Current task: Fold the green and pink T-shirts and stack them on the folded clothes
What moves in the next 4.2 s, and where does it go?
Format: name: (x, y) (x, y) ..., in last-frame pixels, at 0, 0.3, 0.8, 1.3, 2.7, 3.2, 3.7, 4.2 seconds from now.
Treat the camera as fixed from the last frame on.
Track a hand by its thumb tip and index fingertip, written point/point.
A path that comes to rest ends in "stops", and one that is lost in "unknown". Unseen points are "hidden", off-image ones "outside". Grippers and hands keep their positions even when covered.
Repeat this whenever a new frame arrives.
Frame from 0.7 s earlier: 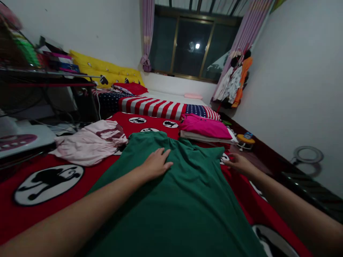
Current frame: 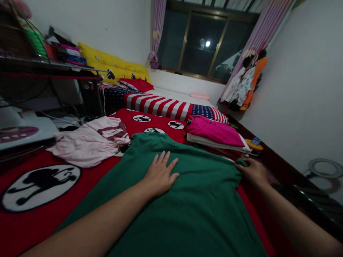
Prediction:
green T-shirt: (180, 200) (174, 201) (176, 199) (164, 194) (170, 206) stops
right hand: (239, 164)/(242, 160) (214, 148)/(210, 146) (201, 147)/(201, 147) (197, 148)/(202, 145) (188, 153)/(190, 145) (173, 163)/(177, 148) (194, 184)/(202, 167) (173, 155)/(177, 143)

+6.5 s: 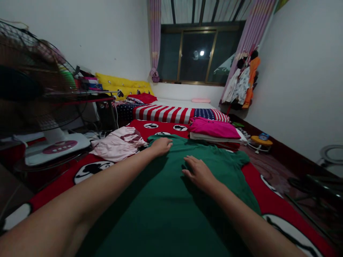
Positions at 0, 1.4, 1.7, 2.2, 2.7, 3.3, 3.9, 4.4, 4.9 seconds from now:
green T-shirt: (174, 196) (181, 200) (180, 204) (180, 206) (187, 194) (203, 201) (199, 193) (201, 191) (201, 185)
left hand: (173, 144)/(173, 142) (173, 142)/(177, 134) (156, 167)/(156, 153) (103, 221)/(110, 206) (97, 236)/(103, 226) outside/(178, 244) (187, 166)/(190, 158) (182, 159)/(177, 150) (183, 159)/(178, 150)
right hand: (184, 171)/(184, 159) (184, 172)/(183, 162) (184, 171)/(183, 162) (181, 164)/(181, 163) (164, 148)/(165, 146) (188, 140)/(186, 138) (190, 148)/(194, 141) (199, 145)/(198, 145) (188, 142)/(186, 141)

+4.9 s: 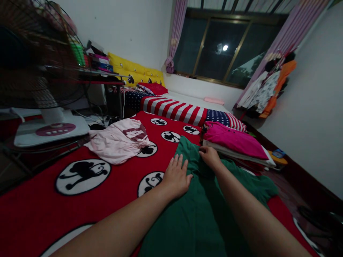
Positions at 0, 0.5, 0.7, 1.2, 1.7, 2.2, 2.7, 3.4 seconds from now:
green T-shirt: (204, 200) (204, 196) (205, 197) (205, 204) (206, 205) (206, 204) (202, 208) (207, 219)
right hand: (200, 152)/(198, 150) (199, 147)/(199, 147) (202, 151)/(203, 149) (208, 163)/(208, 163) (205, 165)/(203, 158) (218, 162)/(215, 160) (204, 175)/(203, 175) (265, 188)/(270, 194)

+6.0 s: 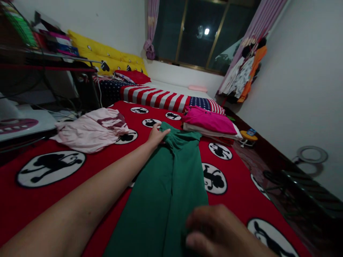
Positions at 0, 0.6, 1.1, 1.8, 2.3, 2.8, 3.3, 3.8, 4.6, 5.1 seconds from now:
green T-shirt: (169, 193) (177, 173) (178, 173) (176, 177) (168, 164) (165, 163) (172, 177) (174, 182) (167, 210) (167, 210)
left hand: (169, 131)/(162, 125) (203, 172)/(201, 156) (204, 179)/(204, 161) (197, 175)/(195, 159) (188, 164)/(188, 161) unknown

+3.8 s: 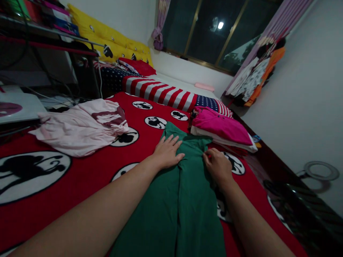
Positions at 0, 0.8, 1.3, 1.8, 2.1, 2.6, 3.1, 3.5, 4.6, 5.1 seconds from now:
green T-shirt: (177, 196) (167, 233) (167, 233) (167, 233) (168, 240) outside (184, 199) (183, 201) (185, 211) (185, 211)
left hand: (185, 155)/(182, 142) (183, 157)/(179, 141) (188, 193)/(190, 173) (106, 237)/(140, 223) outside unknown
right hand: (204, 154)/(203, 156) (205, 171)/(205, 157) (212, 247)/(209, 209) outside outside unknown

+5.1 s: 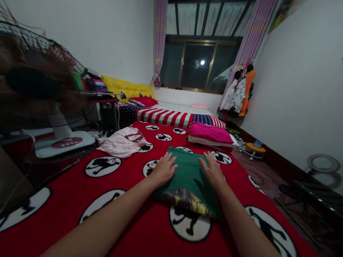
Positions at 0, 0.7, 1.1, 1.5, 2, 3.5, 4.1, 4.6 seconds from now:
green T-shirt: (188, 182) (188, 177) (182, 164) hidden hidden (196, 173) (188, 123) (208, 132)
left hand: (176, 168)/(176, 158) (171, 188)/(173, 187) (162, 156)/(164, 157) (154, 150)/(157, 152) (152, 150)/(154, 151) (164, 157)/(166, 156) (162, 152)/(165, 152) (163, 150)/(165, 152)
right hand: (199, 160)/(202, 153) (178, 218)/(173, 194) (190, 178)/(186, 180) unknown

